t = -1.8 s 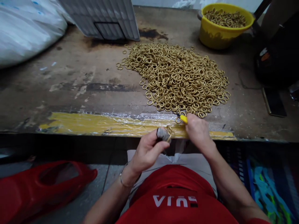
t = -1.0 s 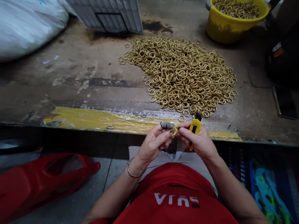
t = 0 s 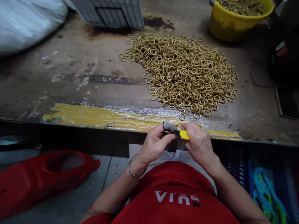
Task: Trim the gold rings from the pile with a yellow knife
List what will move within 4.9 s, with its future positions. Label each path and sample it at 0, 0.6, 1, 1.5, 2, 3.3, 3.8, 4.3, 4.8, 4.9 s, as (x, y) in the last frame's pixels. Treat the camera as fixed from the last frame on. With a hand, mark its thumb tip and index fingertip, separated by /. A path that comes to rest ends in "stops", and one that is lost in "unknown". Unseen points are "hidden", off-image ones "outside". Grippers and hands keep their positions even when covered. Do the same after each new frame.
yellow utility knife: (184, 135) (197, 132) (203, 137) (195, 133) (196, 134) (198, 129) (194, 132) (185, 153) (194, 163) (199, 142)
bunch of gold rings: hidden (165, 136) (165, 134) (161, 136) hidden hidden hidden hidden hidden (135, 116)
gold ring: (178, 128) (178, 134) (176, 133) (177, 133) (176, 133) (185, 127) (179, 137) (177, 135) (179, 149) (181, 140)
left hand: (176, 135)/(175, 134) (177, 140)/(172, 132) (171, 132)/(171, 133) (174, 136)/(173, 134) (172, 132)/(172, 133) (173, 137)/(175, 139) (179, 138)/(178, 134) (175, 133)/(175, 130) (150, 112)/(147, 114) (144, 112)/(140, 114)
right hand: (185, 130)/(180, 128) (181, 135)/(178, 134) (187, 136)/(186, 137) (179, 135)/(181, 130) (179, 134)/(183, 136) (188, 122)/(189, 128) (179, 132)/(180, 137) (177, 145)/(177, 147) (179, 149)/(181, 154) (182, 142)/(182, 146)

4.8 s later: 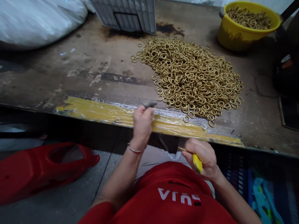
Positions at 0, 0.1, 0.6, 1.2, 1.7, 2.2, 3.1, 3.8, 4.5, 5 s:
yellow utility knife: (197, 163) (202, 143) (194, 136) (201, 134) (188, 141) (184, 123) (188, 136) (186, 136) (197, 121) (194, 132)
bunch of gold rings: hidden (143, 115) (156, 127) (169, 140) (169, 139) hidden hidden hidden (164, 138) (166, 137)
gold ring: (182, 149) (184, 140) (181, 134) (184, 137) (182, 133) hidden hidden hidden hidden hidden
gold ring: (186, 119) (186, 119) (186, 119) (186, 119) (186, 119) (185, 123) (183, 130) (181, 129) hidden hidden
gold ring: (191, 114) (191, 114) (191, 114) (191, 114) (191, 114) (191, 114) (191, 114) (191, 114) (186, 118) (181, 130)
left hand: (157, 112)/(155, 113) (152, 111)/(148, 113) (181, 137)/(179, 138) (184, 142)/(181, 144) (181, 139)/(180, 141) (176, 133)/(173, 136) (184, 133)/(179, 137) (179, 135)/(177, 140) (170, 128)/(174, 134) (183, 133)/(182, 137)
right hand: (183, 149)/(184, 153) (186, 142)/(186, 146) (182, 135)/(178, 136) (188, 134)/(182, 134) (187, 135)/(185, 138) (190, 124)/(186, 123) (194, 135)/(185, 132) (191, 132)/(185, 131) (190, 121)/(190, 125) (183, 130)/(182, 132)

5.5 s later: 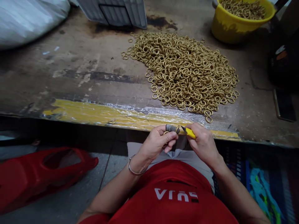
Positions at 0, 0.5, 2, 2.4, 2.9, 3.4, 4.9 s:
yellow utility knife: (190, 133) (185, 136) (190, 143) (187, 140) (209, 115) (203, 130) (191, 112)
bunch of gold rings: (164, 136) (166, 135) (169, 141) hidden hidden hidden (164, 136)
gold ring: (209, 119) (209, 119) (182, 138) (183, 133) hidden hidden hidden
left hand: (179, 133)/(176, 138) (178, 136)/(175, 140) (182, 144)/(178, 145) (181, 140)/(182, 140) (180, 135)/(178, 136) (186, 133)/(187, 137) (170, 127)/(173, 131)
right hand: (189, 133)/(184, 132) (190, 131)/(185, 131) (192, 141)/(184, 138) (193, 135)/(188, 135) (207, 115)/(207, 117) (189, 128)/(189, 130) (192, 113)/(190, 114)

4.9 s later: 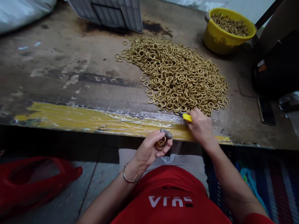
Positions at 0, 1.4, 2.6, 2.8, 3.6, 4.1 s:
yellow utility knife: (187, 118) (191, 119) (189, 144) (184, 143) (189, 120) (181, 111)
bunch of gold rings: (161, 143) (167, 143) (166, 143) (167, 144) (164, 148) (154, 142)
gold ring: hidden hidden (178, 137) (179, 137) (176, 145) hidden
left hand: (168, 134)/(170, 138) (177, 144)/(173, 145) (181, 143)/(177, 144) (181, 143)/(176, 143) (176, 152)/(171, 154) (160, 129)/(163, 135)
right hand: (188, 118)/(187, 119) (198, 119)/(192, 117) (189, 142)/(182, 140) (188, 141)/(181, 140) (190, 121)/(186, 118) (178, 113)/(179, 116)

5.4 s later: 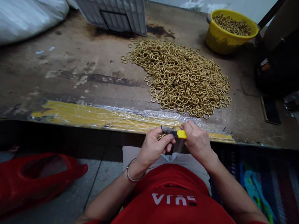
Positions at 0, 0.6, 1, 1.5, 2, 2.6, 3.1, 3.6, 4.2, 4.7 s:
yellow utility knife: (181, 134) (182, 109) (185, 126) (180, 135) (178, 134) (186, 114) (181, 113) (188, 120) (184, 135) (185, 124)
bunch of gold rings: (162, 136) (158, 141) (164, 134) (162, 135) (160, 133) (157, 140) (156, 141) (158, 136) (164, 135) (163, 140)
gold ring: hidden hidden (171, 126) (175, 128) (173, 128) (168, 137) hidden hidden hidden hidden
gold ring: hidden hidden hidden hidden hidden hidden hidden (175, 122) (177, 130) (178, 138)
left hand: (175, 139)/(173, 144) (163, 132)/(168, 135) (174, 132)/(173, 131) (175, 133)/(173, 135) (173, 131)/(171, 135) (167, 141)/(167, 143) (165, 130)/(165, 134) (167, 126)/(167, 124) (177, 134)/(174, 137) (179, 145)/(174, 148)
right hand: (188, 127)/(185, 128) (183, 110)/(182, 113) (173, 121)/(178, 126) (184, 134)/(179, 134) (182, 132)/(178, 133) (188, 115)/(186, 115) (186, 111)/(183, 113) (180, 120)/(180, 124) (188, 134)/(180, 131) (192, 126)/(188, 126)

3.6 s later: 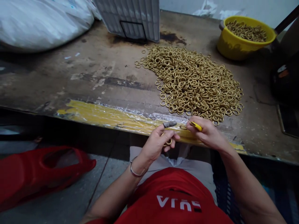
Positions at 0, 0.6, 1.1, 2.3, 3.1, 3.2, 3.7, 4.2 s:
yellow utility knife: (197, 126) (192, 141) (193, 130) (197, 139) (180, 119) (180, 117) (196, 132) (192, 143)
bunch of gold rings: (167, 141) (172, 140) (171, 145) (171, 139) (164, 144) (161, 141) (167, 139) (170, 141)
gold ring: (183, 127) (185, 135) (186, 144) hidden hidden hidden hidden hidden
left hand: (176, 132)/(176, 129) (186, 141)/(182, 142) (188, 151)/(182, 154) (187, 140)/(183, 142) (174, 145)/(171, 148) (169, 139)/(170, 140) (178, 134)/(176, 134) (185, 141)/(181, 142)
right hand: (189, 126)/(189, 130) (196, 140)/(188, 137) (200, 132)/(196, 132) (191, 138)/(186, 136) (187, 118)/(181, 116) (186, 116)/(181, 115) (184, 136)/(186, 141) (193, 142)/(185, 135)

